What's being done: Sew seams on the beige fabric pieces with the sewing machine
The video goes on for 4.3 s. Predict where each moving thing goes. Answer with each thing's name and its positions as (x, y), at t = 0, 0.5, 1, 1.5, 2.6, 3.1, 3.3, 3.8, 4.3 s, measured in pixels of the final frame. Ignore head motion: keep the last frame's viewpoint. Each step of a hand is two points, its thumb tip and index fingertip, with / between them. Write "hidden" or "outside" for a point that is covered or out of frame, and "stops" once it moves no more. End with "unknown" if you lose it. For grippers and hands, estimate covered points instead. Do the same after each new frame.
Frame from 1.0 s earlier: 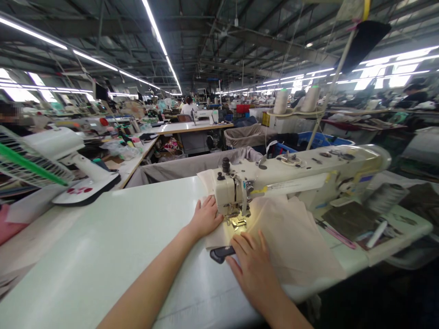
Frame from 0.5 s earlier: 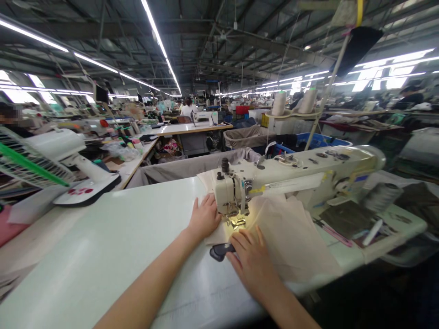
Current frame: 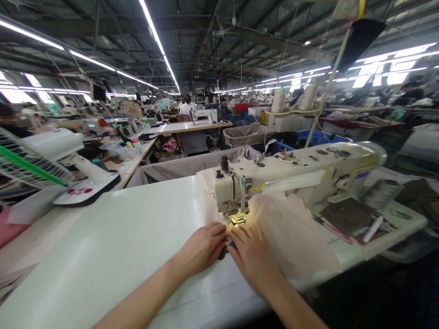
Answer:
beige fabric piece: (213, 208) (211, 200) (211, 199) (198, 216) (203, 247) (202, 248) (201, 238) (197, 225) (198, 223)
left hand: (227, 241)/(232, 243) (223, 230)/(230, 226) (222, 229)/(230, 224) (223, 230)/(226, 228) (226, 238)/(234, 235) (232, 257)/(238, 255) (229, 244)/(233, 246) (224, 229)/(230, 227) (223, 230)/(230, 224)
right hand: (230, 245)/(226, 235) (232, 246)/(228, 239) (234, 245)/(228, 239) (235, 245)/(230, 240) (233, 247)/(229, 244) (236, 252)/(230, 249) (232, 242)/(228, 240) stops

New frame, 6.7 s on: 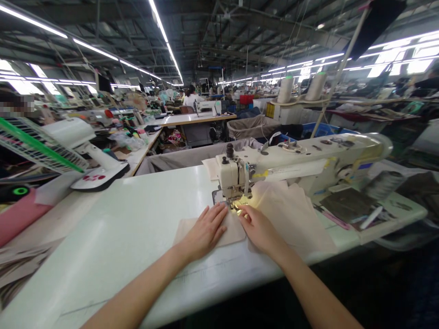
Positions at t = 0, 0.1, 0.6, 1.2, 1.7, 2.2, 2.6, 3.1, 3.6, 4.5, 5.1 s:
beige fabric piece: (212, 230) (212, 230) (209, 231) (209, 231) (204, 232) (204, 225) (204, 224) (204, 225) (202, 213) (205, 223) (234, 250)
left hand: (225, 228)/(230, 209) (227, 229)/(231, 210) (230, 235)/(231, 209) (231, 239)/(231, 208) (234, 234)/(237, 219) (232, 226)/(235, 216) (232, 226)/(235, 215) (230, 229)/(234, 219) (230, 229)/(234, 227) (227, 221)/(229, 221) (230, 226)/(231, 227)
right hand: (241, 217)/(235, 208) (241, 218)/(235, 209) (240, 233)/(235, 211) (242, 238)/(236, 213) (242, 243)/(234, 242) (239, 235)/(234, 237) (239, 234)/(234, 237) (240, 235)/(233, 236) (237, 229)/(231, 228) stops

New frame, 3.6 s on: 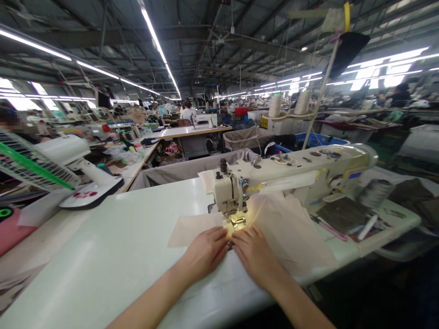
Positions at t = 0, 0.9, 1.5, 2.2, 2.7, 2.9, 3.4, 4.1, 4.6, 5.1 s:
beige fabric piece: (198, 229) (201, 240) (231, 270) (222, 237) (205, 197) stops
beige fabric piece: (287, 232) (287, 232) (287, 232) (287, 232) (282, 231) (282, 230) (260, 265) (218, 259) (211, 249) (211, 247)
left hand: (227, 246)/(232, 244) (224, 237)/(226, 236) (227, 243)/(229, 244) (231, 272)/(237, 255) (224, 238)/(227, 239) (243, 256)/(257, 238) (235, 259)/(250, 248) (188, 276)/(199, 278) (188, 252)/(186, 263) (185, 253)/(182, 263)
right hand: (235, 246)/(228, 244) (235, 248)/(229, 245) (235, 247)/(230, 245) (254, 242)/(248, 237) (264, 248)/(256, 248) (268, 245)/(259, 244) (272, 299)/(256, 299) (253, 278)/(240, 277) (240, 249)/(243, 251) (236, 247)/(231, 246)

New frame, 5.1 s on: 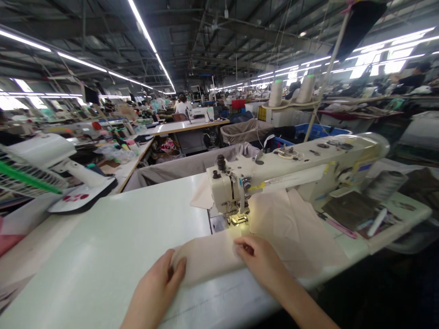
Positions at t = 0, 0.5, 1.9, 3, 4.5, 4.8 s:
beige fabric piece: (210, 256) (209, 255) (207, 264) (210, 241) (215, 213) (215, 215)
left hand: (183, 260)/(180, 269) (184, 259)/(180, 269) (177, 259)/(172, 267) (207, 236)/(205, 225) (220, 214)/(222, 210) (229, 247)/(236, 244)
right hand: (238, 249)/(232, 248) (238, 249)/(232, 249) (238, 251)/(236, 254) (237, 254)/(233, 248) (230, 250)/(228, 241) (232, 252)/(227, 239)

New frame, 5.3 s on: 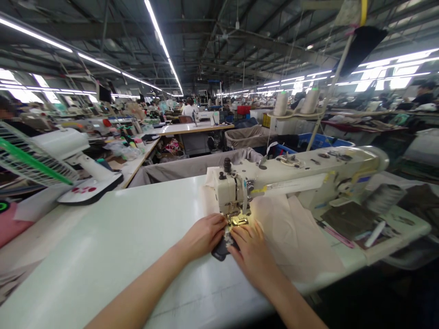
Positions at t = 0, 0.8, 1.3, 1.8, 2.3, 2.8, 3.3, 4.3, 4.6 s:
beige fabric piece: (215, 206) (203, 206) (200, 251) (201, 251) (201, 250) (199, 232) (198, 227) (195, 273) (214, 250)
left hand: (225, 230)/(232, 228) (225, 230)/(229, 225) (227, 240)/(230, 246) (228, 240)/(232, 242) (232, 259)/(236, 252) (230, 240)/(231, 238) (225, 235)/(232, 226) (201, 235)/(206, 236) (183, 244)/(186, 245)
right hand: (231, 244)/(228, 236) (233, 245)/(230, 237) (235, 249)/(230, 247) (236, 249)/(231, 245) (238, 254)/(232, 249) (232, 238)/(231, 233) (234, 244)/(232, 236) (249, 244)/(239, 237) (254, 259)/(237, 254)

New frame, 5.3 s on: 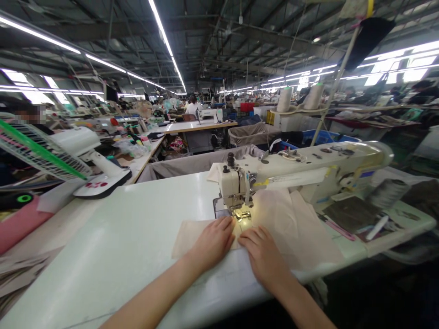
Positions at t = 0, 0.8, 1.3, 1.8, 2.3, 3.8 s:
beige fabric piece: (206, 238) (206, 235) (204, 224) (202, 214) (224, 269) (229, 237)
left hand: (231, 237)/(236, 229) (230, 235)/(234, 230) (233, 239)/(234, 242) (231, 223)/(233, 225) (231, 235)/(231, 239) (235, 231)/(232, 213)
right hand: (250, 246)/(236, 246) (248, 243)/(234, 241) (245, 239)/(231, 235) (242, 232)/(231, 229) (241, 238)/(234, 235) (244, 233)/(237, 233)

